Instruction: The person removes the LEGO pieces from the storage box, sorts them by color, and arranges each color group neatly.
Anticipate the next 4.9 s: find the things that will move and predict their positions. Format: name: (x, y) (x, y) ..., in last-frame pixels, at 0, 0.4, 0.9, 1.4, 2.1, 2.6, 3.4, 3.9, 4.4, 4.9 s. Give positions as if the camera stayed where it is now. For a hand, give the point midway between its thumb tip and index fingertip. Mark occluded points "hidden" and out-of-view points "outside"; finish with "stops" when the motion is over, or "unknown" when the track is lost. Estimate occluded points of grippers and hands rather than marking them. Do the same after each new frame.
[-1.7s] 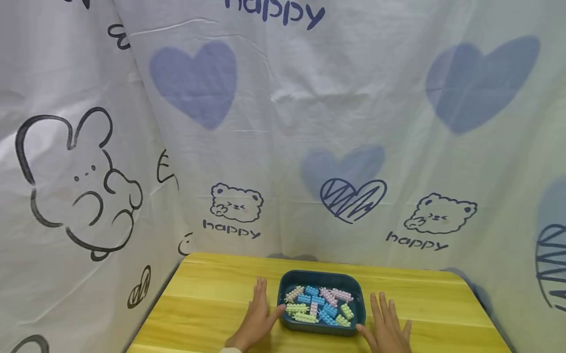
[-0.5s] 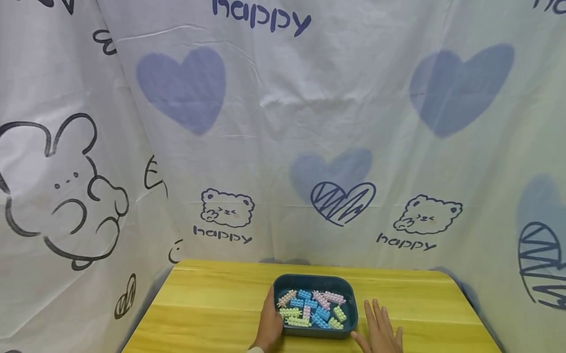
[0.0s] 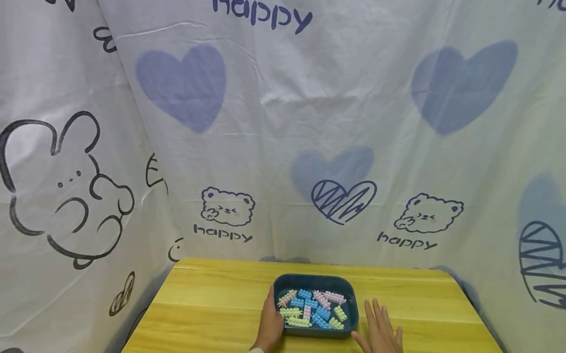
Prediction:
dark teal storage box: (316, 305) (315, 311) (315, 320) stops
pink toy brick: (321, 299) (321, 305) (320, 314) (320, 313) (320, 313) (320, 313) (320, 313) (316, 311) stops
pink toy brick: (334, 296) (333, 302) (335, 313) (332, 308) stops
pink toy brick: (307, 312) (306, 319) (305, 329) stops
left hand: (272, 291) (271, 299) (268, 308) stops
right hand: (351, 309) (350, 310) (348, 312) (346, 310) (338, 312) (324, 310) (311, 308) stops

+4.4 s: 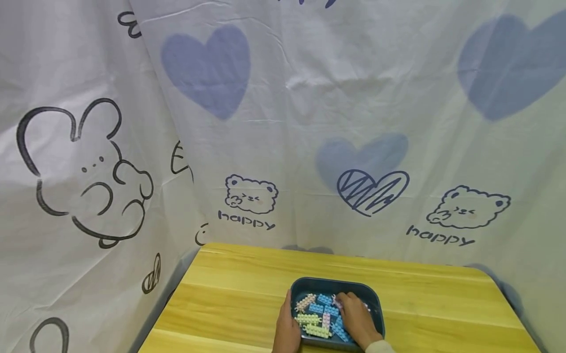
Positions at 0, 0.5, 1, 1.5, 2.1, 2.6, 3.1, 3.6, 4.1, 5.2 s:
pink toy brick: (337, 302) (339, 301) (339, 299) (325, 319) (312, 346) outside outside outside outside outside
right hand: (332, 297) (334, 297) (334, 297) (324, 316) (310, 340) outside outside outside outside (320, 324)

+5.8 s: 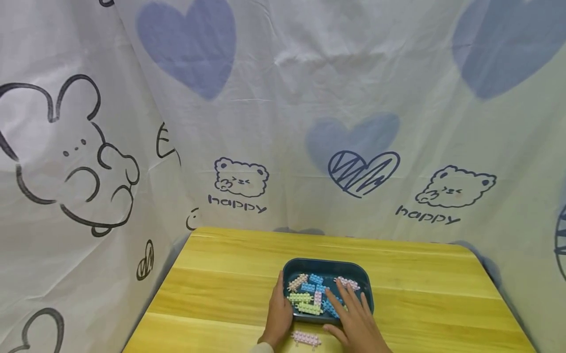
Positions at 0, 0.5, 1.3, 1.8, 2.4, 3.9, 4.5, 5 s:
pink toy brick: (348, 283) (348, 283) (348, 283) (339, 282) (338, 283) (334, 276) (322, 292) (317, 305)
right hand: (321, 300) (323, 288) (328, 278) (332, 281) (333, 279) (330, 270) (319, 285) (312, 298)

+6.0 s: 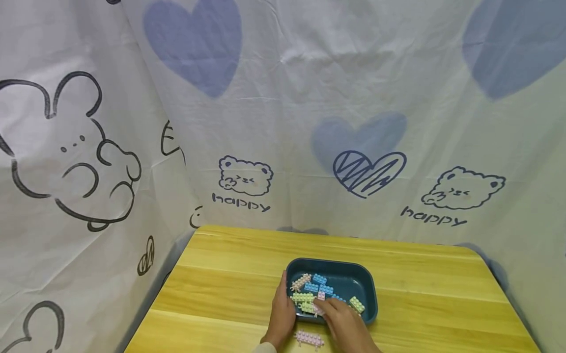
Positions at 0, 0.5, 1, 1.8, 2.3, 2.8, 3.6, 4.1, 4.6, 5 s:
pink toy brick: (319, 309) (316, 315) (310, 327) hidden hidden hidden outside stops
right hand: (314, 302) (310, 307) (306, 319) unknown

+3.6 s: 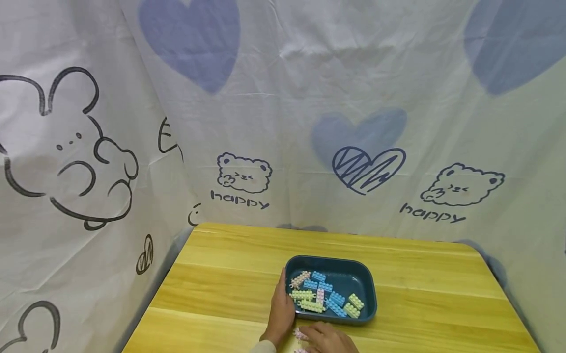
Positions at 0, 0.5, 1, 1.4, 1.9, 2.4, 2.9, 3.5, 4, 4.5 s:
right hand: (298, 331) (302, 319) (302, 313) (303, 311) (305, 310) (305, 309) (306, 300) (306, 288) stops

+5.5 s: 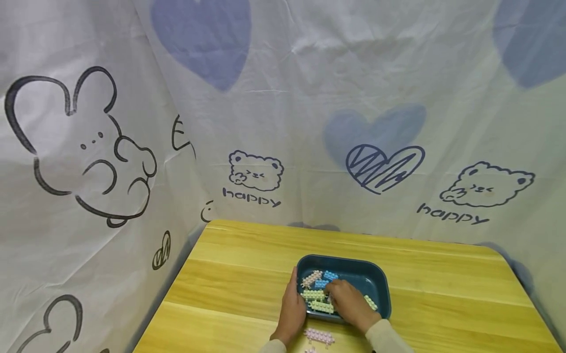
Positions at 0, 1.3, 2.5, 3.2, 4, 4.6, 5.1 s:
pink toy brick: (328, 298) (329, 299) (332, 299) (333, 296) (334, 287) stops
right hand: (323, 291) (323, 294) (324, 293) (325, 290) (328, 282) stops

